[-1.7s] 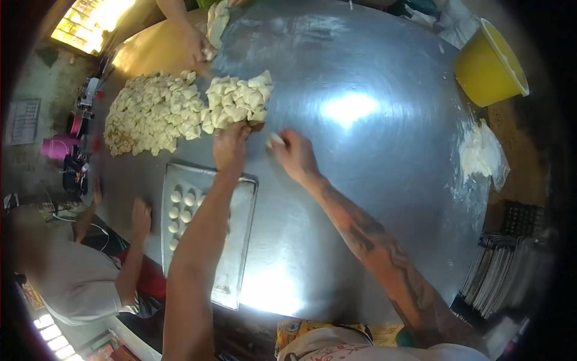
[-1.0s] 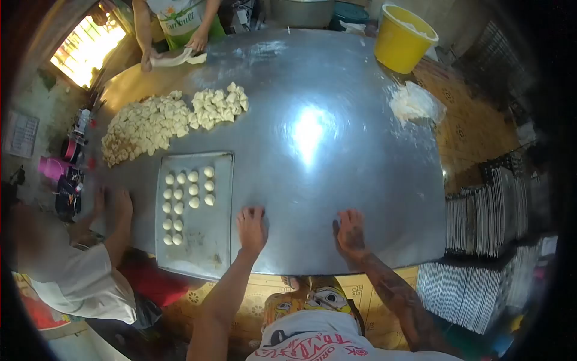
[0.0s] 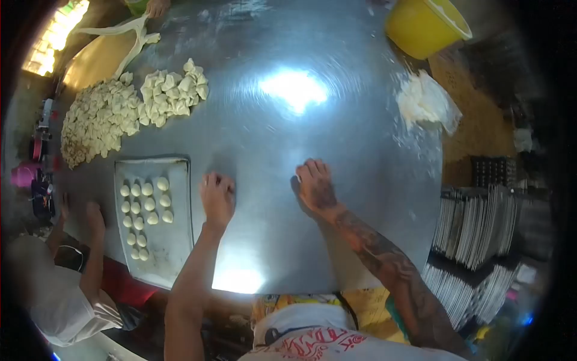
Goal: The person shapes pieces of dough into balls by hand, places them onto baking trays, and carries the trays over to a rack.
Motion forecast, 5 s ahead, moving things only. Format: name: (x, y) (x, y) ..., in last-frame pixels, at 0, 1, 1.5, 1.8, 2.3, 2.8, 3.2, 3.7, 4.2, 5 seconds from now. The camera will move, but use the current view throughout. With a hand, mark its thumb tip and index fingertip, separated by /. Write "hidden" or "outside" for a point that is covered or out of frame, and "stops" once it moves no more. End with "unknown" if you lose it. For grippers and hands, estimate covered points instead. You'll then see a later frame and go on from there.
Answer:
small dough ball: (219, 187) (161, 241) (157, 235) stops
small dough ball: (312, 176) (181, 241) (171, 234) stops
small dough ball: hidden hidden hidden (178, 110) (222, 234) (233, 262) (228, 247) (218, 170) (240, 191) (205, 240)
small dough ball: hidden hidden hidden (212, 100) (323, 232) (322, 262) (330, 244) (309, 166) (292, 189) (231, 229)
left hand: (224, 191)/(229, 191) (163, 244)/(157, 236) (172, 233)/(167, 224) (180, 113)/(176, 100) (221, 232)/(214, 223) (236, 266)/(239, 260) (233, 244)/(236, 244) (229, 183)/(233, 184) (243, 183)/(244, 180) (196, 250)/(193, 240)
right hand: (300, 186)/(300, 182) (183, 247)/(175, 236) (207, 153)/(206, 139) (211, 101)/(212, 95) (318, 226)/(321, 228) (316, 263)/(315, 258) (317, 240)/(319, 238) (298, 181)/(298, 179) (285, 181)/(284, 178) (217, 239)/(216, 233)

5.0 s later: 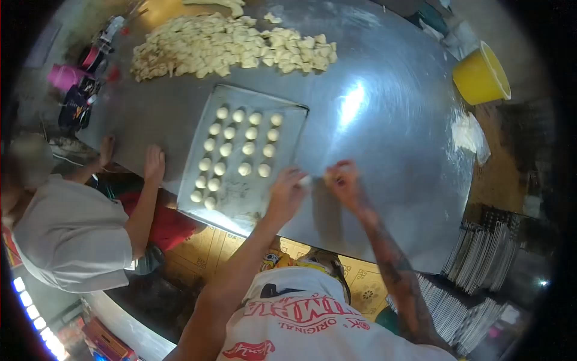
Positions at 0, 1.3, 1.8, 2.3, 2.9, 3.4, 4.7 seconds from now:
metal baking tray with dough balls: (242, 158) (242, 158) (236, 153) (313, 206) (405, 201) (442, 225) (442, 225)
stack of metal baking trays: (491, 260) (491, 260) (491, 260) (491, 260) (491, 260) (493, 260) (449, 274)
small dough ball: (305, 181) (440, 247) stops
small dough ball: (330, 179) (447, 247) stops
left hand: (301, 185)/(303, 174) (228, 253)/(231, 247) (221, 245)/(226, 239) (278, 273)/(283, 262) (383, 253)/(385, 248) (508, 228)/(507, 218) (429, 315)/(414, 313)
right hand: (328, 179)/(327, 174) (343, 250)/(340, 245) (260, 241)/(257, 230) (347, 272)/(343, 270) (427, 313)/(428, 308) (472, 293)/(472, 294) (475, 280)/(471, 276)

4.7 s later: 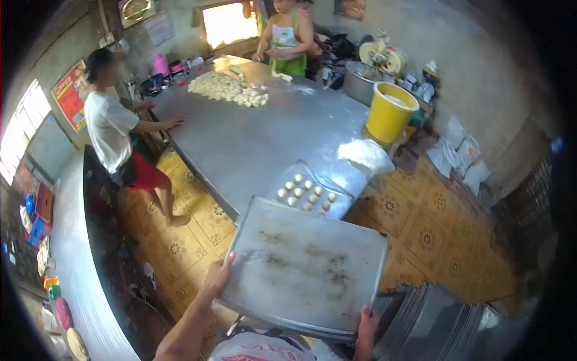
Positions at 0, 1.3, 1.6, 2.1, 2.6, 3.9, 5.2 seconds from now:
stack of metal baking trays: (305, 266) (191, 138) (195, 139) (194, 125) stops
small dough ball: hidden hidden hidden hidden (226, 134) (228, 138) (218, 119)
small dough ball: hidden hidden hidden (262, 103) (245, 176) (258, 153) (227, 124)
left hand: (234, 254)/(231, 267) (162, 149)/(166, 158) (168, 142)/(168, 160) (198, 119)/(199, 118) (227, 123)/(227, 125) (228, 132)/(228, 132) (215, 112)/(217, 108)
right hand: (362, 305)/(362, 307) (212, 107)/(221, 116) (225, 118)/(232, 120) (258, 98)/(261, 97) (247, 165)/(250, 168) (253, 144)/(254, 143) (222, 119)/(225, 116)

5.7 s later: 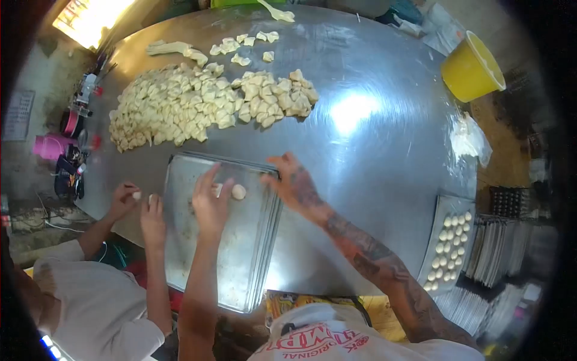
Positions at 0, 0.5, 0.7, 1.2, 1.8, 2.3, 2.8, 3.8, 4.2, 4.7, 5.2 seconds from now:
small dough ball: hidden (281, 144) (301, 239) (297, 255) (308, 195) (324, 199) (343, 153) (218, 207) stops
small dough ball: hidden (304, 156) (381, 236) (377, 267) (391, 209) (385, 211) (359, 167) (236, 210) stops
small dough ball: hidden hidden hidden hidden hidden hidden hidden hidden hidden (294, 223) (301, 266)
small dough ball: hidden hidden hidden hidden hidden hidden hidden hidden (297, 102) (394, 237) (380, 273)
left hand: (229, 175)/(223, 165) (283, 142)/(276, 137) (301, 238)/(300, 237) (304, 255)/(308, 251) (316, 208)/(319, 208) (330, 182)/(333, 182) (352, 157)/(354, 155) (221, 214)/(214, 204) (290, 122)/(284, 115) (308, 217)/(300, 214) (307, 266)/(312, 266)
right hand: (267, 179)/(270, 159) (307, 152)/(312, 152) (380, 233)/(386, 233) (377, 267)/(377, 261) (387, 216)/(387, 211) (382, 207)/(383, 205) (361, 170)/(360, 164) (237, 225)/(235, 208) (299, 111)/(297, 102) (392, 233)/(394, 237) (377, 270)/(379, 266)

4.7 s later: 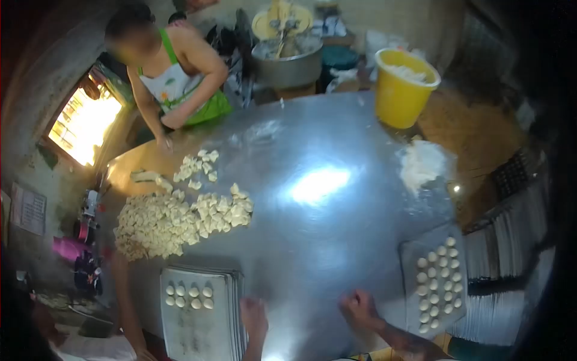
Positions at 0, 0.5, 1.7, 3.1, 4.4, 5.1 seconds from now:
small dough ball: (253, 309) (273, 340) (274, 263) (195, 315) stops
small dough ball: (352, 302) (353, 336) (324, 254) (210, 315) stops
small dough ball: hidden hidden hidden hidden (267, 322) (269, 289)
small dough ball: hidden hidden hidden hidden (363, 315) (349, 282)
left hand: (261, 303)/(254, 302) (276, 340)/(279, 340) (282, 260)/(283, 258) (220, 311)/(217, 306) (271, 330)/(271, 323) (276, 291)/(278, 290)
right hand: (346, 300)/(352, 302) (347, 334)/(347, 330) (318, 256)/(318, 253) (252, 238)/(250, 229) (349, 322)/(350, 316) (341, 286)/(341, 286)

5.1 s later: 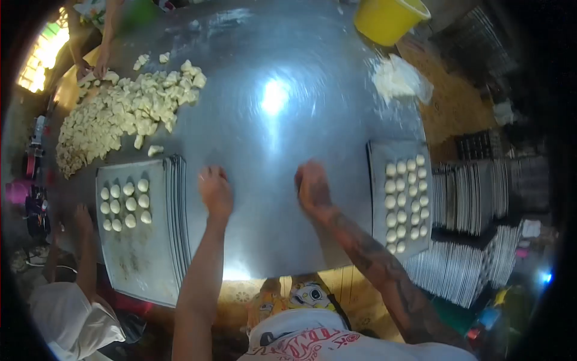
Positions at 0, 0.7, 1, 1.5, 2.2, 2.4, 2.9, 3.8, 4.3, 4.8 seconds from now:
small dough ball: (215, 180) (223, 154) (224, 141) (240, 157) (136, 242) stops
small dough ball: (309, 176) (280, 146) (264, 131) (274, 153) (210, 195) (188, 210) (148, 240) stops
small dough ball: (155, 150) (155, 150) (155, 150) (155, 150) (155, 150) (155, 150) (192, 211) (198, 201) (219, 207) (211, 148)
small dough ball: hidden hidden hidden hidden hidden hidden (209, 141) (313, 191) (317, 193) (286, 126)
left hand: (222, 180)/(225, 178) (231, 153)/(234, 151) (230, 137)/(235, 136) (241, 160)/(238, 149) (131, 247)/(119, 237) (134, 181)/(127, 174) (194, 202)/(197, 204) (209, 207)/(211, 205) (221, 203)/(224, 205) (215, 146)/(221, 145)
right hand: (301, 177)/(302, 177) (275, 154)/(277, 150) (257, 134)/(254, 128) (268, 160)/(266, 148) (141, 263)/(124, 241) (189, 216)/(182, 196) (202, 144)/(208, 140) (307, 202)/(306, 198) (302, 188)/(301, 189) (274, 130)/(275, 127)

